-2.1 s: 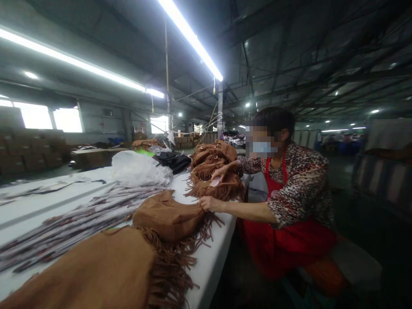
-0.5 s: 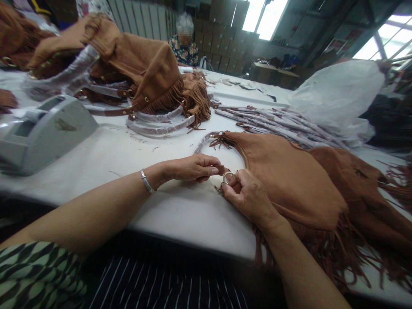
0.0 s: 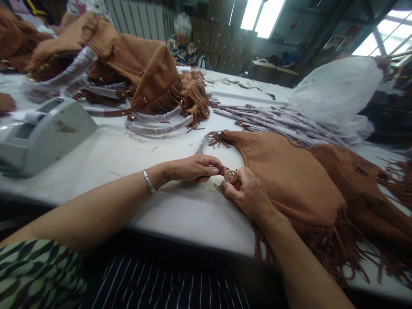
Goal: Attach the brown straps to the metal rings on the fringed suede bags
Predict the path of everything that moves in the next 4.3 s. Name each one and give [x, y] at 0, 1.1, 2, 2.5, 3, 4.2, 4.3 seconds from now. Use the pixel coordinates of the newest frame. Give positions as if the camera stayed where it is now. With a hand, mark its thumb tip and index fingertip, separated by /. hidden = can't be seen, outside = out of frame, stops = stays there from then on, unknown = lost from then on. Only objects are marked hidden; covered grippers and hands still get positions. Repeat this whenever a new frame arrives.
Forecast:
plastic-wrapped brown strap: [203, 146] [203, 146] [211, 147] [210, 146] [210, 147] [205, 148] [202, 150]
left hand: [221, 172]/[222, 176] [223, 172]/[223, 175] [233, 174]/[224, 178] [234, 173]/[225, 178] [234, 180]/[225, 179] [225, 190]/[223, 193] [222, 192]/[223, 195]
right hand: [226, 183]/[236, 183] [225, 183]/[233, 183] [225, 183]/[233, 185] [227, 183]/[231, 173] [223, 187]/[232, 175] [232, 200]/[231, 193] [230, 197]/[226, 187]

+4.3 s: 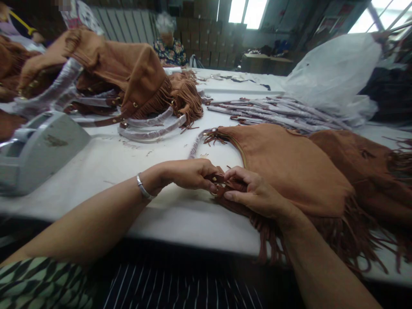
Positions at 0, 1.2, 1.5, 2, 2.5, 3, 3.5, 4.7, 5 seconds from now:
brown fringed suede bag: [296, 174] [290, 173] [290, 174] [287, 173] [287, 173] [281, 170] [283, 171] [283, 173] [285, 174]
left hand: [219, 191]/[220, 193] [217, 171]/[215, 181] [219, 172]/[215, 181] [218, 177]/[217, 184] [217, 180]/[215, 186] [217, 178]/[211, 184] [218, 178]/[214, 186] [213, 188]/[205, 193] [214, 190]/[206, 195]
right hand: [228, 195]/[224, 184] [226, 186]/[226, 187] [225, 188]/[225, 188] [222, 188]/[222, 191] [221, 186]/[222, 192] [221, 187]/[221, 191] [220, 185]/[221, 190] [215, 199]/[219, 194] [219, 194]/[221, 196]

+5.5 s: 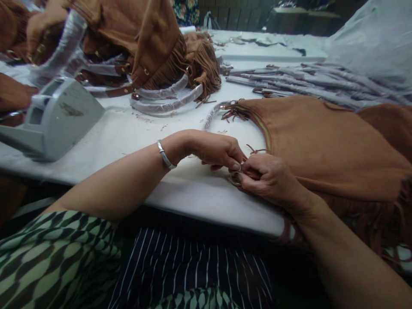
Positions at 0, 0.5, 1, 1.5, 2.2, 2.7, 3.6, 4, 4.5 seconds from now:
plastic-wrapped brown strap: [209, 123] [209, 124] [207, 123] [208, 119] [204, 121] [199, 124] [198, 123] [200, 121] [201, 129]
left hand: [235, 170]/[232, 175] [240, 167]/[236, 173] [240, 169]/[236, 175] [238, 159]/[242, 161] [232, 163]/[224, 167] [230, 166]/[221, 171] [232, 169]/[231, 175] [228, 169]/[223, 172] [231, 172]/[220, 173]
right hand: [242, 174]/[248, 177] [245, 174]/[241, 169] [247, 175]/[245, 172] [248, 160]/[246, 160] [238, 167]/[242, 171] [236, 169]/[240, 174] stops

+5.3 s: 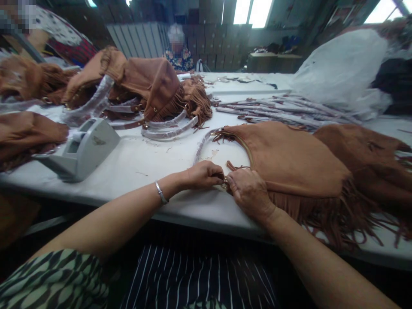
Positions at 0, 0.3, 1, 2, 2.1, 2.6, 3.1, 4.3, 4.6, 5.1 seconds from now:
brown fringed suede bag: [293, 165] [295, 154] [294, 158] [283, 163] [285, 163] [281, 163] [283, 164] [285, 163] [288, 164] [288, 165]
plastic-wrapped brown strap: [199, 151] [202, 141] [207, 140] [198, 146] [198, 146] [199, 146] [200, 146] [203, 147] [205, 147] [205, 144]
left hand: [221, 182]/[223, 183] [233, 162]/[230, 164] [231, 163]/[228, 165] [223, 174]/[217, 176] [223, 174]/[217, 176] [223, 176]/[218, 179] [222, 168]/[214, 175] [220, 178]/[217, 179] [223, 175]/[216, 179] [220, 173]/[214, 174]
right hand: [231, 176]/[232, 182] [235, 158]/[240, 170] [234, 162]/[233, 167] [222, 179]/[224, 172] [223, 178]/[225, 172] [221, 180]/[223, 171] [218, 183]/[224, 175] [222, 183]/[224, 178] [222, 184]/[225, 178] [222, 187]/[224, 181]

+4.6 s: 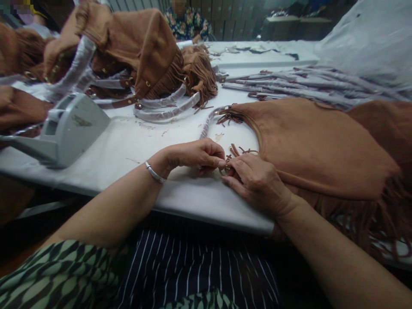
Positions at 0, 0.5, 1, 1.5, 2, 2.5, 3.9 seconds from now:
plastic-wrapped brown strap: [205, 129] [207, 124] [203, 127] [202, 129] [201, 126] [200, 125] [215, 122]
left hand: [228, 166]/[219, 169] [225, 163]/[217, 163] [226, 164]/[214, 169] [227, 169]/[214, 175] [230, 161]/[226, 166] [232, 176]/[225, 162] [243, 161]/[240, 146]
right hand: [227, 176]/[231, 169] [226, 180]/[229, 173] [224, 182]/[226, 172] [224, 183]/[226, 173] [228, 172]/[232, 161] [238, 162]/[239, 170] [262, 150]/[258, 158]

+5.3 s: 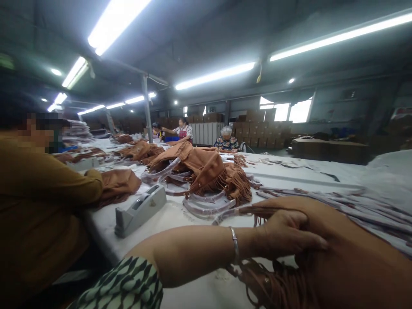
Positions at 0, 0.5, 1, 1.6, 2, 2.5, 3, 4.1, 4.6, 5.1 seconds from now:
brown fringed suede bag: [335, 253] [212, 167] [193, 154] stops
plastic-wrapped brown strap: hidden hidden hidden hidden hidden hidden hidden hidden [354, 210] [256, 198]

